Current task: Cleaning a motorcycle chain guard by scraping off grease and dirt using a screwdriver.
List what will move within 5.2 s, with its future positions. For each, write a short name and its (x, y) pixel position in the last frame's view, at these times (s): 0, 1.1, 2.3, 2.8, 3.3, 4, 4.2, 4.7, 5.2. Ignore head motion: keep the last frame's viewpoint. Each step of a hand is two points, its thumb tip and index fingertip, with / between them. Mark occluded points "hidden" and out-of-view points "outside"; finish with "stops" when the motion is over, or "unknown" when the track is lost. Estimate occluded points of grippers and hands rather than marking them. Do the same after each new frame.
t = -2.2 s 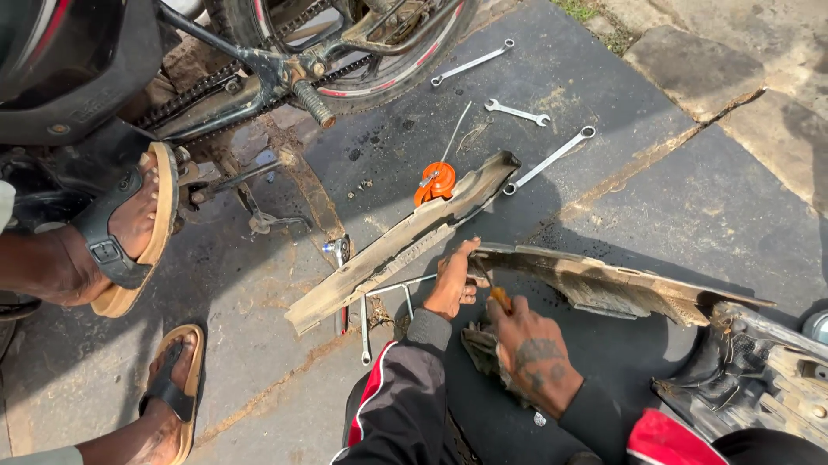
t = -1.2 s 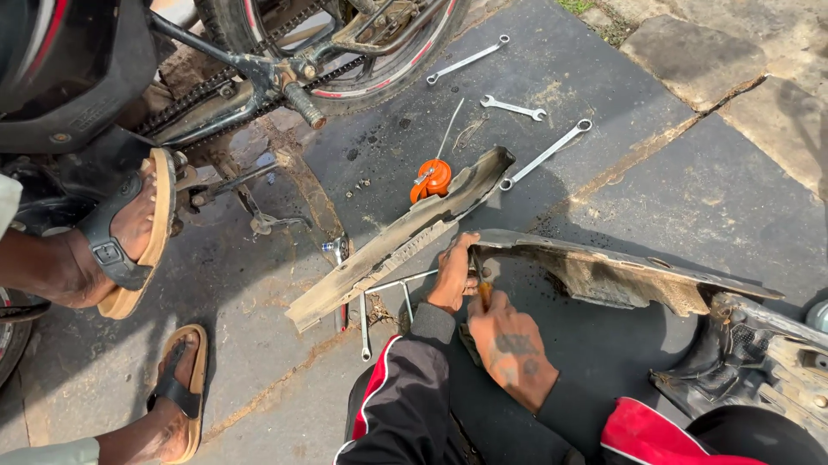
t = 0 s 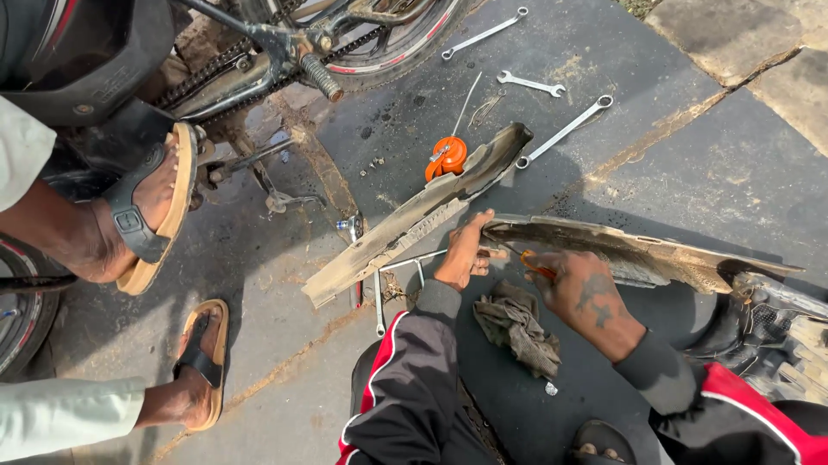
dirty channel-shaped chain guard half: (629, 253) (640, 264) (626, 256) (592, 251) (606, 253) (597, 249) (602, 249) stops
orange-handled screwdriver: (527, 258) (526, 271) (511, 273) (487, 255) (483, 243) (493, 245) (495, 239) (485, 245) (483, 239)
left hand: (490, 211)/(489, 218) (497, 215)/(500, 224) (493, 216)/(498, 221) (474, 204)/(478, 215) (481, 204)/(490, 211) (472, 204)/(481, 217) (473, 203)/(483, 215) (478, 203)/(490, 217) (473, 199)/(484, 202)
right hand: (536, 280)/(530, 260) (533, 298)/(528, 276) (519, 308)/(515, 286) (505, 298)/(497, 256) (477, 279)/(476, 256) (496, 287)/(495, 254) (499, 282)/(497, 246) (477, 294)/(479, 248) (477, 283)/(477, 242)

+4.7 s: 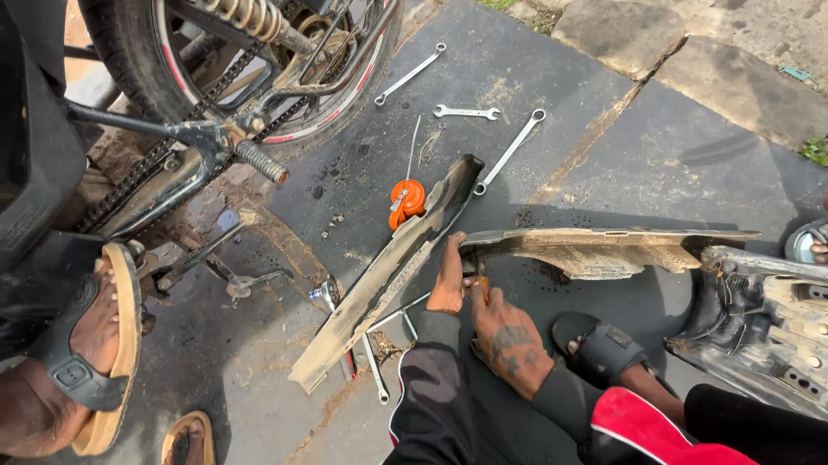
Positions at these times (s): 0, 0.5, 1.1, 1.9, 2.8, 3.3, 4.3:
left hand: (461, 234)/(475, 245) (455, 232)/(465, 231) (455, 234)/(460, 233) (455, 234)/(454, 241) (456, 235)/(459, 246) (463, 236)/(469, 245) (454, 238)/(470, 252)
right hand: (487, 329)/(476, 282) (483, 318)/(473, 276) (483, 322)/(473, 281) (487, 313)/(478, 279) (496, 306)/(488, 270) (494, 294)/(502, 275) (492, 316)/(500, 285)

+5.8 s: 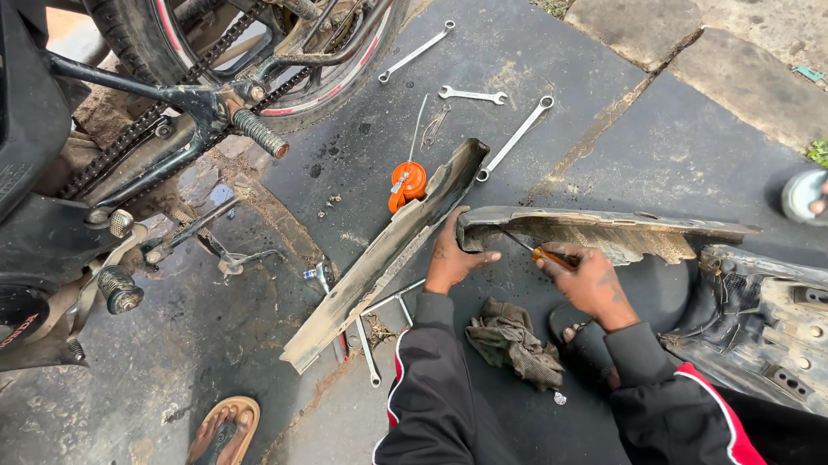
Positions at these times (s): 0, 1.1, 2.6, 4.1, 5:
dirty channel-shaped chain guard half: (603, 235) (596, 237) (595, 241) (591, 239) (584, 226)
orange-handled screwdriver: (537, 252) (544, 258) (532, 272) (521, 278) (555, 296)
left hand: (500, 259)/(467, 207) (431, 221)/(470, 214) (425, 217)/(456, 221) (426, 218)/(452, 227) (482, 201)/(467, 204)
right hand: (541, 264)/(545, 250) (560, 271)/(553, 261) (538, 289)/(538, 266) (526, 291)/(539, 282) (558, 314)/(563, 287)

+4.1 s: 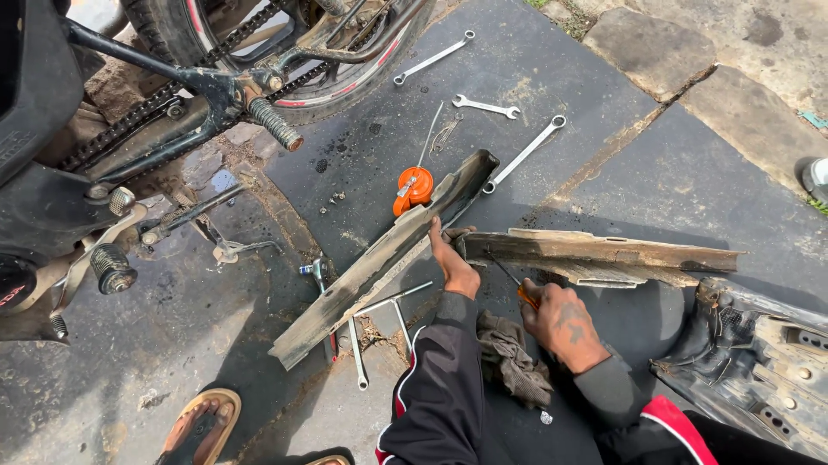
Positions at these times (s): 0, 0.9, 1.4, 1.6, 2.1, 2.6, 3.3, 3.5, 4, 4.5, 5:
dirty channel-shaped chain guard half: (595, 257) (590, 244) (634, 231) (757, 185) (777, 80) (750, 59) (542, 213) (518, 226) (548, 247) (558, 292) (580, 295)
orange-handled screwdriver: (521, 289) (555, 310) (569, 387) (559, 377) (534, 350) (536, 354) (606, 318) (632, 300) (582, 253) (560, 272) (561, 280)
grey curved chain guard half: (388, 257) (388, 257) (388, 257) (388, 257) (388, 257) (388, 257) (388, 257) (388, 257) (388, 257) (418, 284) (411, 285)
left hand: (432, 220)/(457, 232) (491, 209)/(475, 210) (528, 188)/(506, 177) (762, 92)/(721, 56) outside outside (390, 146)/(382, 147) (360, 176)/(363, 172) (424, 196)/(423, 190) (474, 324)/(453, 282) (456, 321)/(451, 278)
right hand: (526, 303)/(539, 295) (557, 329)/(564, 302) (582, 402)/(574, 392) (549, 367)/(544, 364) (544, 349)/(540, 336) (546, 362)/(536, 339) (620, 327)/(616, 302) (656, 315)/(645, 300) (610, 270)/(599, 249) (590, 281)/(565, 258) (591, 284)/(559, 270)

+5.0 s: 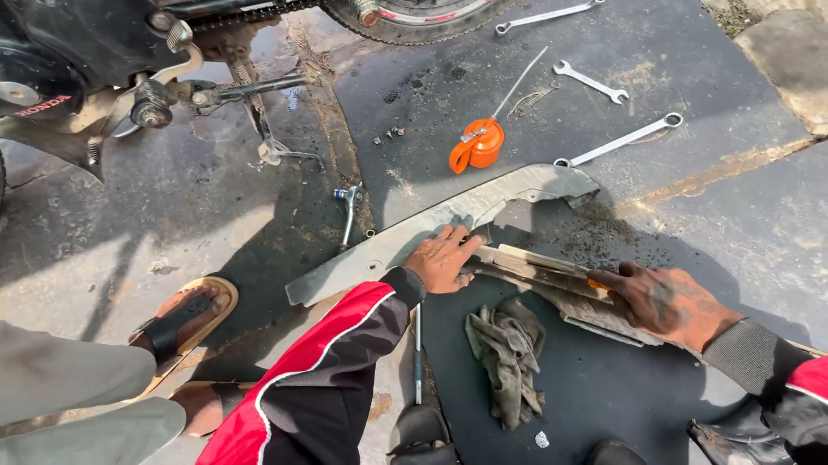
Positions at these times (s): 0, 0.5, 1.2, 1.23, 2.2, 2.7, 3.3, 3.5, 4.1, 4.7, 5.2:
dirty channel-shaped chain guard half: (605, 302) (619, 296) (636, 303) (635, 303) (623, 311) (635, 307) (614, 312) (626, 306) (633, 303) stops
orange-handled screwdriver: (591, 279) (606, 294) (551, 288) (555, 287) (574, 282) (551, 290) (574, 278) (554, 286) (577, 296) (578, 304) (559, 298)
right hand: (622, 294)/(594, 269) (627, 315)/(599, 284) (576, 295)/(546, 278) (579, 297)/(551, 279) (612, 302)/(572, 281) (573, 298)/(558, 295) (592, 282)/(589, 280) (582, 296)/(548, 285) (599, 316)/(571, 289) (597, 323)/(570, 291) (586, 323)/(563, 288)

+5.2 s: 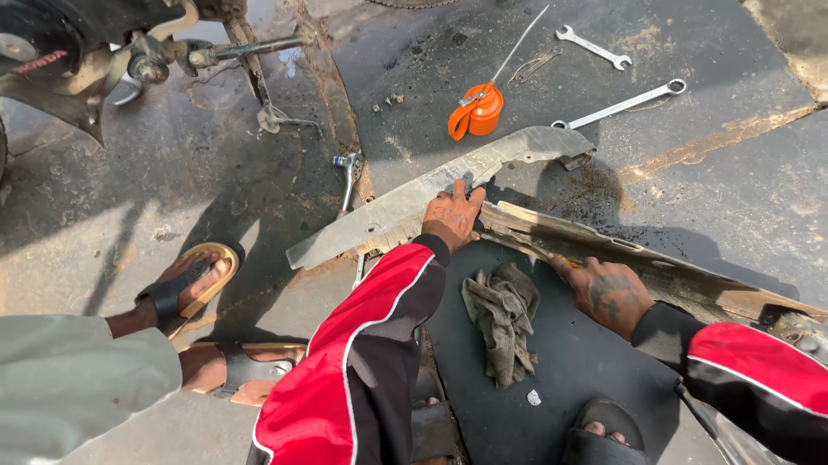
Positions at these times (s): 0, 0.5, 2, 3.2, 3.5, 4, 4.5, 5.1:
dirty channel-shaped chain guard half: (634, 265) (636, 265) (605, 258) (628, 264) (629, 266) stops
orange-handled screwdriver: (554, 260) (577, 266) (597, 251) (596, 265) (585, 268) (592, 267) (595, 273) (586, 261)
right hand: (580, 284)/(558, 249) (597, 287)/(578, 263) (626, 233)/(593, 234) (635, 288)/(588, 262) (614, 292)/(589, 261) (614, 291)/(588, 263) (615, 283)/(589, 255) (614, 280)/(585, 255)

